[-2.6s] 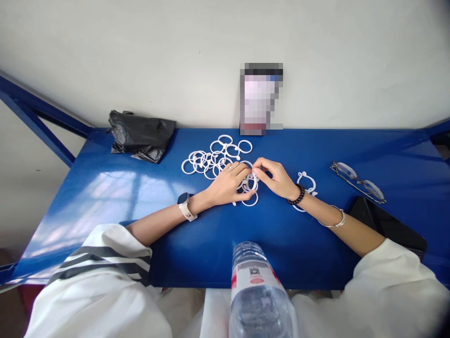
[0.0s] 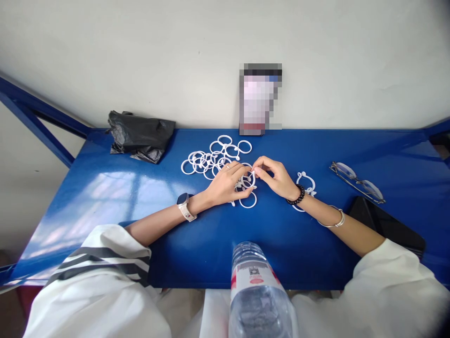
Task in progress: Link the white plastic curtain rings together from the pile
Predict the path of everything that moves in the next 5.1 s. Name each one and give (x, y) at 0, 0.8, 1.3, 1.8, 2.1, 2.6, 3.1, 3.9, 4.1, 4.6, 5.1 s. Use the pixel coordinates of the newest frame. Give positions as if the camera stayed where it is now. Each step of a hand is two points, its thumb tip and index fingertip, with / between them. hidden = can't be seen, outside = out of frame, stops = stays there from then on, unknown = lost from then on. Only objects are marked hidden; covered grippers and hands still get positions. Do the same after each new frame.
white plastic curtain ring: (306, 184) (306, 184) (306, 184) (306, 190) (305, 191) (277, 182) (269, 180) (253, 172) (251, 172) (248, 176) (248, 177)
left hand: (254, 187)/(253, 173) (252, 185)/(252, 172) (251, 185)/(252, 171) (249, 182)/(253, 168) (250, 182)/(252, 171) (249, 182)/(252, 172) (249, 182)/(252, 172) (248, 175)/(248, 177) (248, 176)/(248, 178) (250, 179)/(251, 177) (252, 183)/(251, 181)
right hand: (254, 168)/(254, 173) (260, 162)/(256, 168) (290, 161)/(292, 156) (296, 176)/(293, 172) (296, 180)/(291, 176) (270, 168)/(269, 169) (269, 171)/(265, 171) (256, 168)/(253, 165) (256, 165)/(254, 166) stops

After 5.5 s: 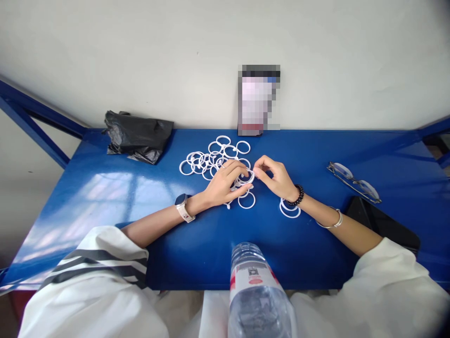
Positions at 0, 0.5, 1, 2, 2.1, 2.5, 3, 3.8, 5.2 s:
pair of white plastic curtain rings: (290, 206) (290, 206) (290, 206) (290, 206) (290, 206) (275, 188) (271, 169) (259, 175) (258, 164)
left hand: (252, 185)/(249, 178) (254, 188)/(249, 180) (254, 192)/(246, 184) (253, 186)/(249, 176) (252, 184)/(249, 174) (250, 181)/(248, 169) (247, 178)/(247, 167) (250, 180)/(250, 172) (248, 183)/(249, 185)
right hand: (253, 169)/(256, 173) (254, 171)/(259, 176) (252, 173)/(261, 178) (283, 197)/(272, 174) (289, 198)/(278, 180) (278, 181)/(271, 176) (277, 159)/(270, 161) (261, 166)/(257, 167) (267, 154)/(260, 156)

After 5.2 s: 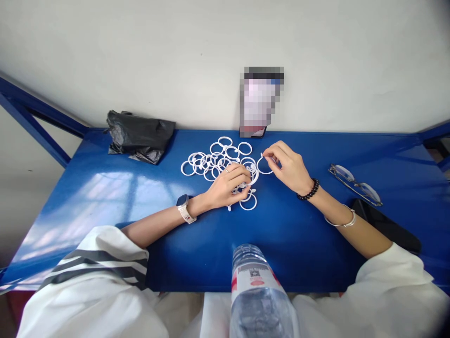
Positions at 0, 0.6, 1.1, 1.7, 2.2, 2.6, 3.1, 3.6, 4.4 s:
pair of white plastic curtain rings: (262, 166) (260, 174) (256, 182) (254, 187) stops
left hand: (249, 185)/(250, 187) (244, 177)/(252, 174) (250, 189)/(253, 182) (257, 201)/(257, 183) (258, 202)/(260, 182) (258, 202)/(258, 183) (258, 199)/(256, 182) (255, 193)/(256, 182) (257, 197)/(257, 178)
right hand: (269, 156)/(262, 158) (260, 165)/(255, 158) (257, 173)/(250, 171) (255, 179)/(251, 179) (253, 182)/(250, 182) (252, 183)/(248, 182) (252, 186)/(246, 181) (250, 183)/(245, 181) (253, 179)/(247, 179)

